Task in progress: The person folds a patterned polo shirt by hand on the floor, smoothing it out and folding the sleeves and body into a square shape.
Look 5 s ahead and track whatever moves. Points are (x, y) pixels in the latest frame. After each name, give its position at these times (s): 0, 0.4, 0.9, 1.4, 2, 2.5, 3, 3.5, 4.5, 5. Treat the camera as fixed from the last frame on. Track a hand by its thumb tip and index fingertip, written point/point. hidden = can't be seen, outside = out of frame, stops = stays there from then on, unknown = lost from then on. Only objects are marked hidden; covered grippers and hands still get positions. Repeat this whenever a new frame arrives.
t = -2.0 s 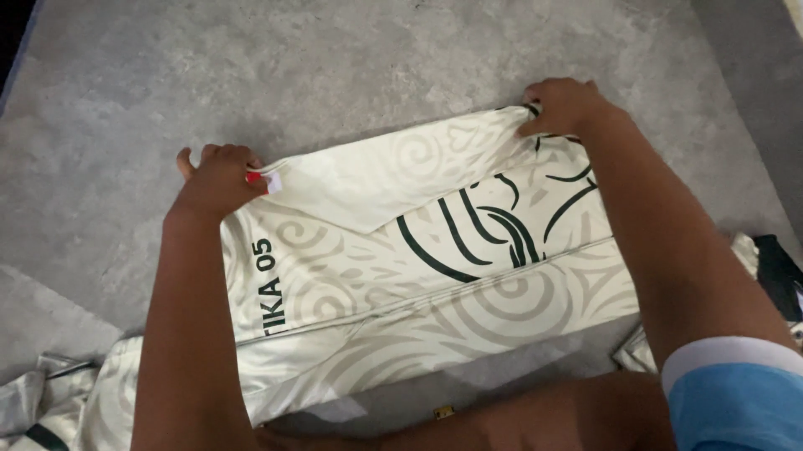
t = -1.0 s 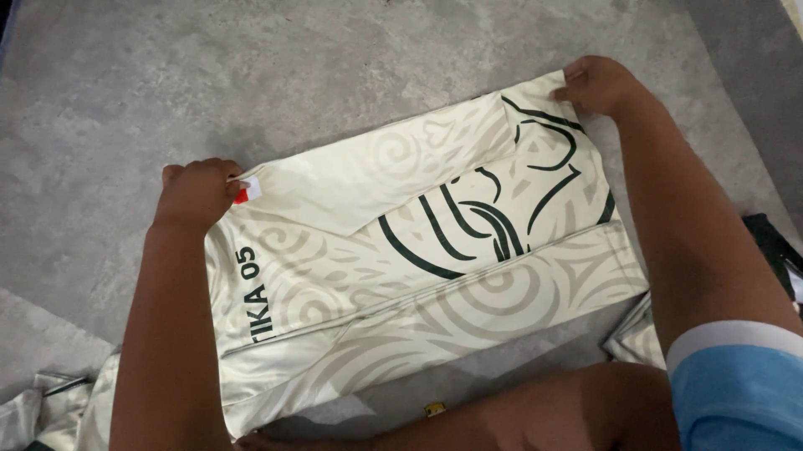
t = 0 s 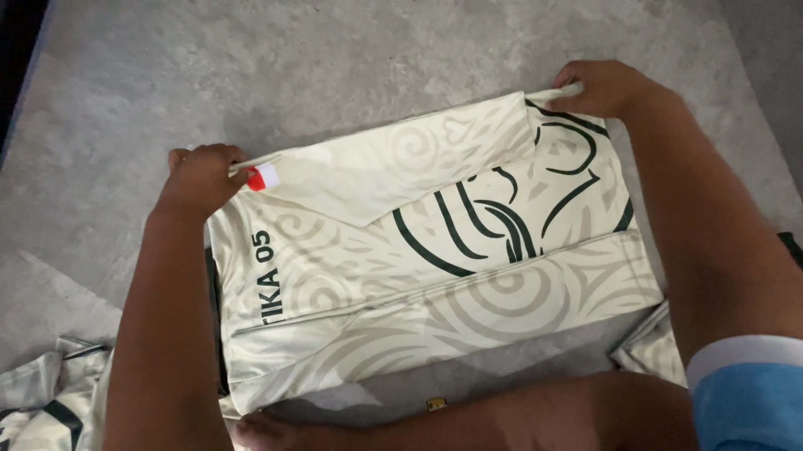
cream patterned polo shirt with dark collar: (427, 248) (428, 246) (431, 268) (432, 271) (429, 275) (430, 279) (413, 289) (417, 273) (424, 275) (416, 286)
left hand: (244, 171)/(245, 165) (236, 185)/(240, 178) (237, 254)/(243, 256) (228, 273)/(241, 271) (236, 283)/(234, 269) (233, 300)/(239, 294) (321, 284)/(312, 252) (357, 274)/(322, 228) (331, 275)/(299, 235) (268, 295)/(219, 265)
right hand: (545, 107)/(556, 91) (592, 95)/(591, 90) (619, 165)/(611, 153) (637, 168)/(631, 155) (604, 190)/(604, 179) (619, 204)/(615, 189) (525, 246)/(515, 212) (571, 186)/(605, 148) (542, 220)/(549, 173) (563, 243)/(575, 195)

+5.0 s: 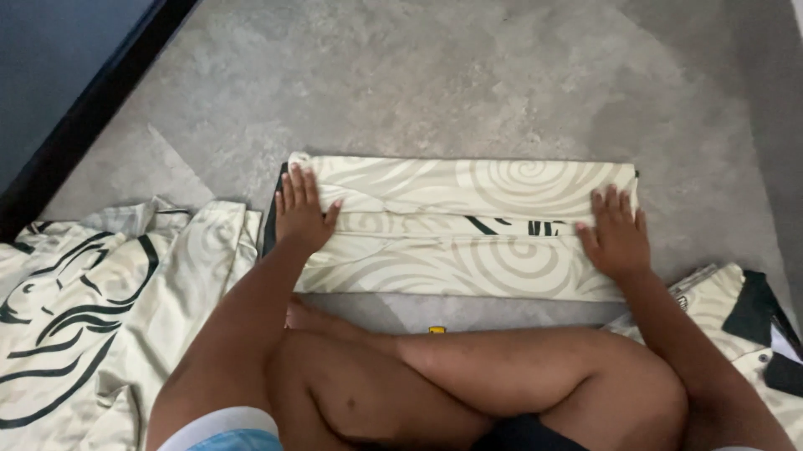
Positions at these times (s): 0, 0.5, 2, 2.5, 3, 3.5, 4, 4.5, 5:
cream patterned polo shirt with dark collar: (454, 228) (431, 223) (430, 220) (432, 219) (429, 223) (418, 211) (415, 212) (430, 210) (418, 207)
left hand: (339, 201)/(307, 170) (312, 188)/(274, 157) (421, 166)/(400, 160) (596, 185)/(632, 174) (589, 168)/(602, 174) (541, 176)/(548, 174) (533, 177)/(543, 175) (546, 166)/(564, 163) (526, 183)/(539, 172)
right hand: (580, 225)/(597, 191) (551, 224)/(569, 191) (616, 252)/(632, 251) (618, 270)/(630, 265) (600, 269)/(608, 260) (567, 276)/(565, 258) (577, 278)/(574, 260) (589, 269)/(592, 256) (564, 282)/(566, 261)

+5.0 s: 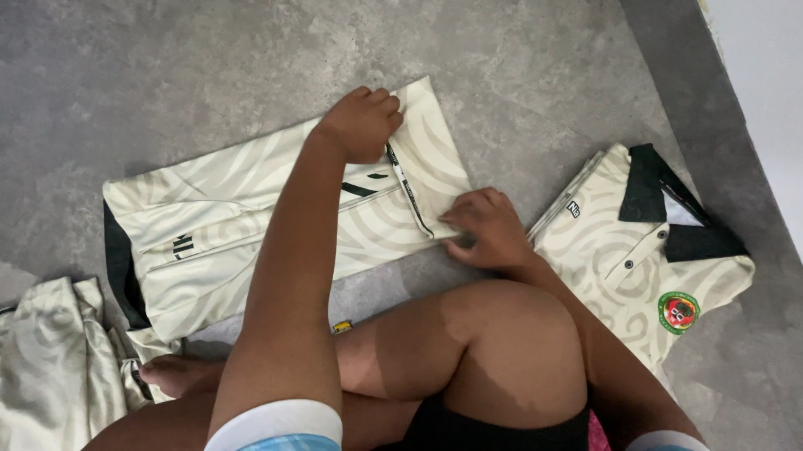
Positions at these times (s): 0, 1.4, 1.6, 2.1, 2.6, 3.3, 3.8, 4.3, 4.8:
cream patterned polo shirt with dark collar: (257, 219) (307, 205) (281, 214) (236, 228) (241, 226) (308, 185) (293, 199) (291, 206) (288, 207)
left hand: (381, 140)/(392, 121) (373, 94)/(384, 92) (296, 119)/(312, 122) (198, 156)/(208, 164) (214, 165)/(212, 167) (260, 137)/(250, 148) (220, 171)/(222, 177) (210, 206)/(217, 203) (197, 182)/(209, 187)
right hand: (447, 242)/(440, 219) (432, 241)/(447, 235) (368, 254)/(378, 244) (236, 288)/(246, 282) (247, 306)/(239, 289) (334, 259)/(328, 242) (288, 300)/(274, 289) (289, 303)/(289, 292) (280, 309)/(280, 300)

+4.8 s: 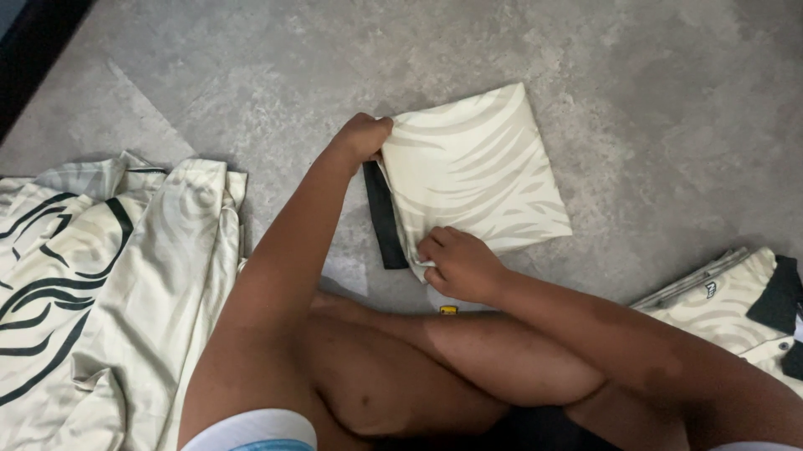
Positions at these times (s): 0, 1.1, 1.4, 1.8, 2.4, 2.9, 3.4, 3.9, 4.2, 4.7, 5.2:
cream patterned polo shirt with dark collar: (467, 179) (456, 185) (457, 186) (453, 200) (458, 195) (458, 199) (448, 196) (441, 192) (439, 193) (503, 203) (431, 192)
left hand: (394, 125)/(386, 133) (450, 271)/(458, 257) (427, 256)/(430, 250) (377, 182)/(375, 170) (368, 160)/(368, 158) (434, 159)/(432, 140) (519, 160)/(510, 166) (519, 154)/(493, 157) (501, 157)/(489, 151) (522, 164)/(518, 137) (366, 149)/(350, 150)
right hand: (426, 267)/(425, 259) (485, 143)/(470, 114) (485, 146)/(495, 114) (493, 223)/(532, 227) (524, 144)/(526, 156) (529, 145)/(536, 143) (516, 152)/(513, 160) (555, 130)/(523, 145) (549, 142)/(527, 154) (577, 134)/(523, 152) (503, 162)/(507, 144)

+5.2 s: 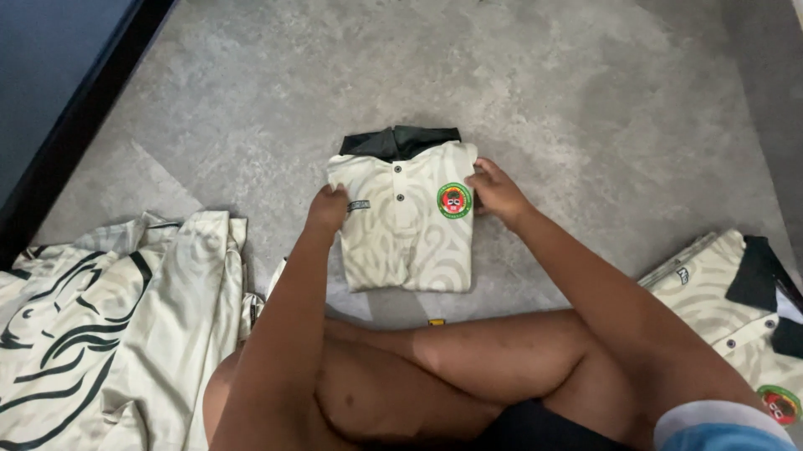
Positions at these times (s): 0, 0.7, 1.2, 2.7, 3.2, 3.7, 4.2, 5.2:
cream patterned polo shirt with dark collar: (405, 213) (400, 207) (405, 210) (417, 216) (440, 212) stops
left hand: (343, 182)/(332, 186) (361, 264)/(345, 263) (357, 282)/(348, 278) (353, 174)/(338, 182) (380, 165)/(365, 166) (366, 175)/(361, 171) (407, 200)/(374, 174) (404, 186)/(393, 141)
right hand: (462, 178)/(467, 162) (448, 258)/(462, 256) (464, 267)/(474, 256) (462, 147)/(466, 149) (500, 146)/(503, 142) (494, 146)/(502, 134) (449, 213)/(453, 177) (452, 164)/(462, 121)

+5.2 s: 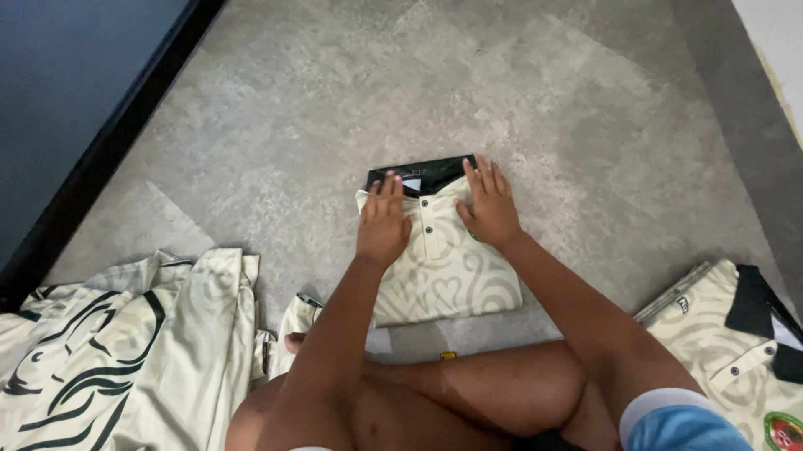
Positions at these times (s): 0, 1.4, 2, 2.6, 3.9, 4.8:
cream patterned polo shirt with dark collar: (439, 247) (437, 242) (439, 242) (440, 240) (784, 367) (747, 363)
left hand: (408, 222)/(398, 179) (370, 208)/(357, 207) (377, 225)/(368, 226) (375, 229)/(369, 236) (773, 272)/(755, 264) (711, 302)/(677, 277)
right hand: (455, 201)/(464, 161) (482, 197)/(503, 197) (479, 200)/(488, 204) (487, 201)/(491, 203) outside outside

